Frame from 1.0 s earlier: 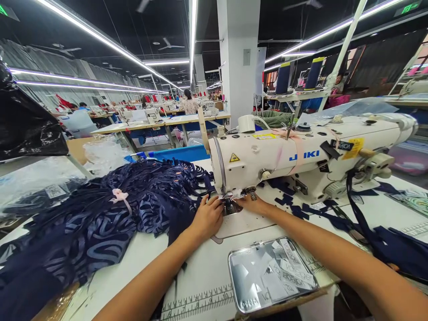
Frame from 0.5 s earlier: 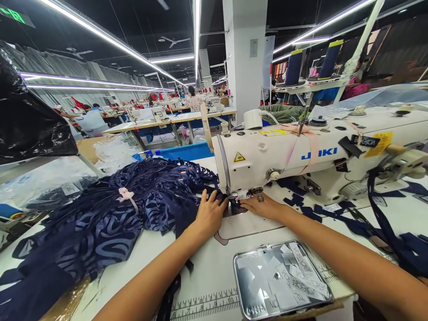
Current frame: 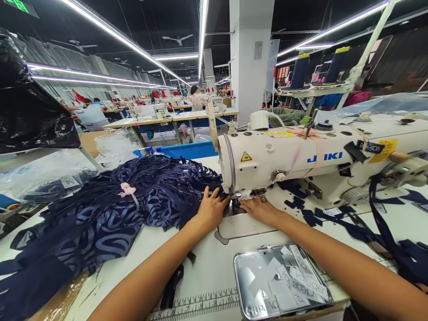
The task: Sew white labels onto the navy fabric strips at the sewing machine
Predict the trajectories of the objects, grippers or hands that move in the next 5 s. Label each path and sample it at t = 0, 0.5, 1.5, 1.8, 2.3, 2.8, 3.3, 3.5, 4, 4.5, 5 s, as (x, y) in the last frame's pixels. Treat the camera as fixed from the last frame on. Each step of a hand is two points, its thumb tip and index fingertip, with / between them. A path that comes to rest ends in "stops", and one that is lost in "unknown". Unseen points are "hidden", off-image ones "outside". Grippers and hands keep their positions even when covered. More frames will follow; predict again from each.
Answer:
navy garment strap: (233, 204) (231, 204) (218, 196) (218, 196) hidden hidden hidden hidden hidden hidden hidden
navy garment strap: (174, 281) (174, 281) (177, 266) (191, 277) (200, 273) (228, 252) (236, 205) (236, 212) stops
small navy fabric tab: hidden hidden hidden hidden (266, 214) (254, 209) (244, 204) (241, 207) stops
left hand: (219, 206)/(232, 199) (221, 203)/(231, 199) (184, 218)/(195, 213) (194, 239)/(203, 233) (195, 221)/(210, 217) (219, 230)/(218, 238) (237, 221)/(240, 227) (235, 229)/(241, 227) (233, 235)/(241, 230) stops
right hand: (242, 205)/(235, 202) (240, 204)/(239, 205) (291, 205)/(284, 211) (279, 215)/(273, 220) (271, 212)/(268, 212) unknown

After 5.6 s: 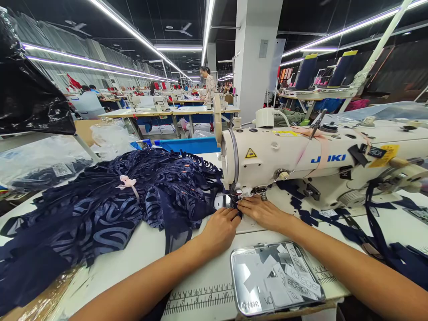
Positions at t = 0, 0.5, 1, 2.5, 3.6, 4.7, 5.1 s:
navy garment strap: (237, 210) (238, 207) (236, 203) (234, 201) stops
left hand: (233, 226)/(239, 222) (235, 222)/(239, 219) (235, 217)/(239, 212) (222, 218)/(235, 211) (219, 206)/(227, 199) (222, 199)/(229, 196) (221, 199)/(228, 195)
right hand: (246, 211)/(239, 212) (249, 208)/(237, 207) (250, 207)/(238, 202) (242, 216)/(235, 211) (242, 198)/(238, 203) (239, 201)/(238, 202) (239, 201)/(238, 201)

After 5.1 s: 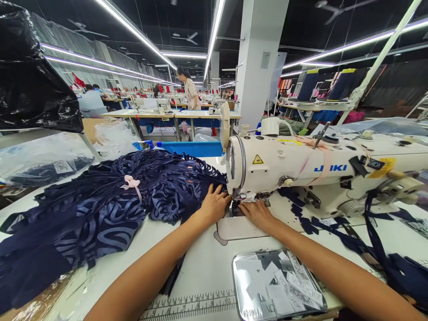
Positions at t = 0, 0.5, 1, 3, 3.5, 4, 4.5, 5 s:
navy garment strap: (234, 207) (227, 193) (227, 193) (227, 193) (227, 193) hidden hidden hidden
navy garment strap: (174, 275) (174, 275) (174, 275) (174, 275) (174, 275) (174, 275) (222, 263) (289, 264)
left hand: (223, 203)/(230, 200) (174, 228)/(186, 223) (181, 244)/(190, 241) (170, 242)/(191, 240) (170, 241)/(190, 239) (169, 243)/(190, 238) (183, 244)/(187, 255) (244, 243)/(236, 257)
right hand: (241, 205)/(240, 206) (245, 204)/(246, 209) (253, 210)/(246, 207) (246, 203)/(241, 202) unknown

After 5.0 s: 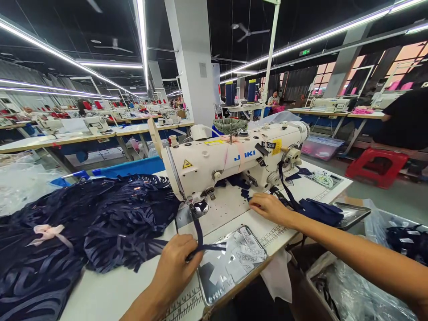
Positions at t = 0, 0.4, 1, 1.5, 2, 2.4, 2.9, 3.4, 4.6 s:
navy garment strap: (199, 245) (204, 233) (197, 228) (199, 224) (197, 221) (198, 223) (199, 220) (199, 218) (197, 214)
small navy fabric tab: hidden (238, 184) (212, 216) (199, 216) (199, 217) hidden hidden hidden hidden
left hand: (196, 245)/(191, 262) (204, 233)/(201, 243) (195, 244)/(202, 238) (194, 249)/(203, 237) (193, 248)/(201, 241) (196, 244)/(202, 239) (200, 236)/(203, 229) (202, 233)/(204, 227) (197, 229)/(203, 222)
right hand: (251, 205)/(251, 210) (241, 194)/(239, 196) (214, 212)/(214, 213) (202, 217)/(203, 221) (202, 218)/(202, 222) (204, 224)/(201, 227) (207, 216)/(198, 219) (208, 214)/(198, 217) (207, 212)/(197, 212)

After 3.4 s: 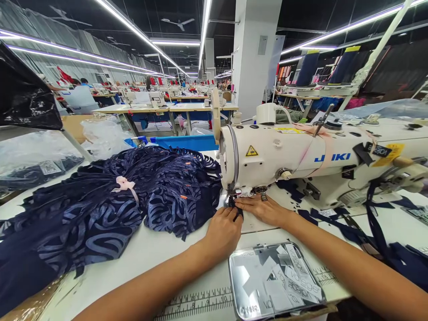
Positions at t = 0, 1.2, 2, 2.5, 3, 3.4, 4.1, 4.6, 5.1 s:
navy garment strap: (236, 208) (235, 202) stops
left hand: (238, 225)/(240, 219) (233, 219)/(241, 213) (222, 220)/(235, 212) (220, 222)/(233, 214) (218, 216)/(232, 213) (215, 211)/(231, 209) (218, 204)/(224, 199) (219, 202)/(226, 196) (218, 198)/(227, 194)
right hand: (247, 207)/(235, 206) (246, 205)/(235, 200) (244, 210)/(235, 212) (242, 213)/(235, 213) (241, 212)/(234, 211) (242, 211)/(234, 206) (240, 201)/(236, 201) stops

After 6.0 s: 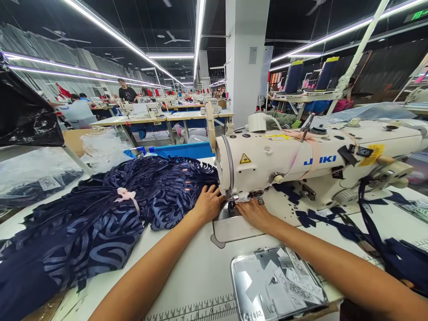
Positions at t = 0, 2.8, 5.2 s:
bundle of navy patterned garments: (116, 217) (116, 217) (125, 222)
navy garment strap: (231, 207) (206, 216) hidden
metal thread snips: (354, 232) (285, 239) hidden
left hand: (219, 201)/(222, 201) (201, 224)/(204, 227) (136, 185)/(122, 179)
right hand: (239, 205)/(237, 208) (277, 249)/(277, 248) unknown

